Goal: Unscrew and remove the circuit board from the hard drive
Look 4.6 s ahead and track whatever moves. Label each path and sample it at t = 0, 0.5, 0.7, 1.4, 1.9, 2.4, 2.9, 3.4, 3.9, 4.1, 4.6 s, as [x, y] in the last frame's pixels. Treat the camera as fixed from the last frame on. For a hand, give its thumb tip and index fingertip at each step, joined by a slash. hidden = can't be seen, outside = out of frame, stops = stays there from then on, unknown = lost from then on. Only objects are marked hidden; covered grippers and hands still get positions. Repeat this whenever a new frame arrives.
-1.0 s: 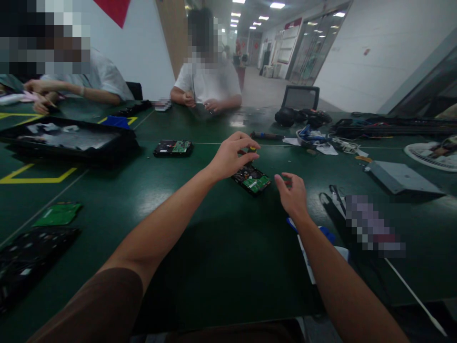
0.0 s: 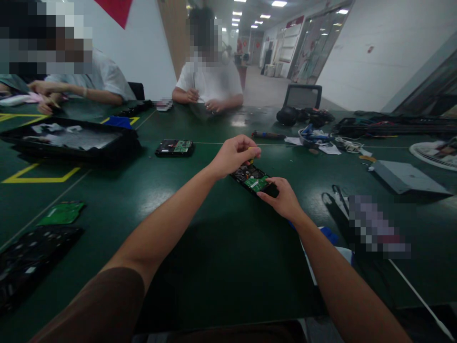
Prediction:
left hand: [261, 150]/[257, 149] [258, 147]/[260, 149] [253, 145]/[256, 150] [256, 145]/[253, 149] [258, 149]/[259, 155] [257, 148]/[254, 152] [256, 148]/[255, 151] [254, 146]/[254, 150] [254, 148]/[258, 153] [256, 149]/[260, 153] [258, 145]/[259, 151]

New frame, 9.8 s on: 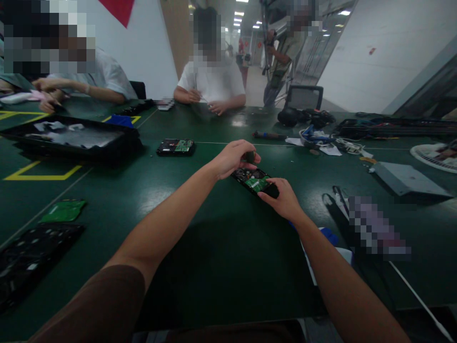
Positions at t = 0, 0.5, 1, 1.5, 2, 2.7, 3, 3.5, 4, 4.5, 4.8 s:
left hand: [255, 148]/[256, 150] [256, 148]/[259, 154] [256, 150]/[260, 157] [260, 151]/[259, 156] [256, 147]/[254, 150] [256, 149]/[257, 153] [255, 148]/[254, 149] [255, 147]/[258, 151] [263, 146]/[266, 150] [260, 146]/[263, 153] [259, 146]/[260, 149]

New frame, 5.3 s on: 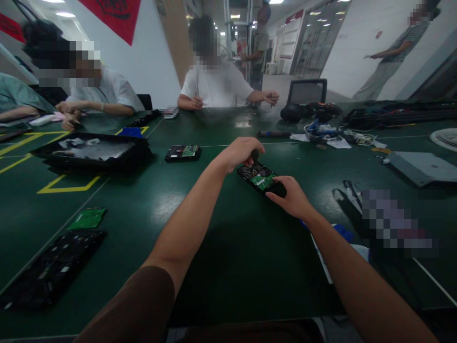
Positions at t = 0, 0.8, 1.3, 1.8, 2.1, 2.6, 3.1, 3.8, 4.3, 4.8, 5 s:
right hand: [269, 192]/[272, 179] [270, 193]/[272, 179] [270, 193]/[273, 180] [270, 193]/[272, 179] [270, 193]/[272, 179] [270, 192]/[271, 177] [271, 194]/[275, 182] [277, 187]/[277, 181] [269, 195]/[270, 180] [265, 195]/[263, 185] [265, 194]/[264, 185]

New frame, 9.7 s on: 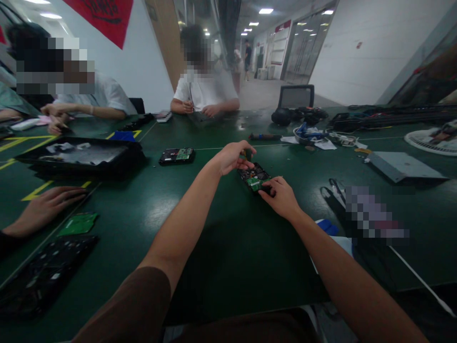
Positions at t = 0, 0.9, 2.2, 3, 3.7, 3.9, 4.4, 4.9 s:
right hand: [261, 191]/[263, 185] [262, 191]/[263, 185] [262, 192]/[263, 186] [265, 185]/[265, 180] [282, 160]/[281, 156] [284, 154]/[282, 155] [284, 168]/[283, 169] [285, 169]/[283, 171]

